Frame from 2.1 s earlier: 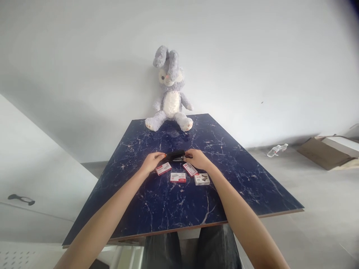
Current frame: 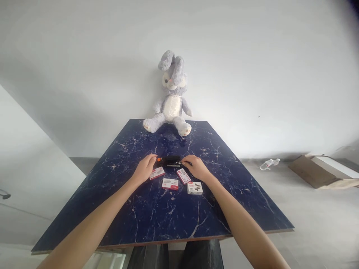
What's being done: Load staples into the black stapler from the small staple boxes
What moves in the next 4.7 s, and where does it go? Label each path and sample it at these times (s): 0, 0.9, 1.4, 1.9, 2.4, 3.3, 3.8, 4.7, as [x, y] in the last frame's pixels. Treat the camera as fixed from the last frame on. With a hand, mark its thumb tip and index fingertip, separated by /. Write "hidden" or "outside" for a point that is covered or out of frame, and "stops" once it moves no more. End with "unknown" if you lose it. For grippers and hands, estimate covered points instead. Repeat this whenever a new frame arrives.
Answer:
small red and white staple box: [157, 173] [157, 173] [157, 173] [157, 173] [157, 173] [157, 173] [157, 176] [156, 183]
left hand: [155, 157]/[159, 156] [160, 166]/[161, 157] [160, 166]/[161, 156] [161, 166]/[160, 156] [161, 166]/[160, 156] [164, 168]/[160, 153] [170, 173]/[168, 160] [151, 196]/[167, 178]
right hand: [185, 162]/[181, 163] [190, 160]/[189, 161] [180, 167]/[180, 153] [175, 171]/[179, 150] [173, 174]/[177, 151] [177, 166]/[178, 150] [177, 164]/[177, 149] [181, 176]/[185, 170]

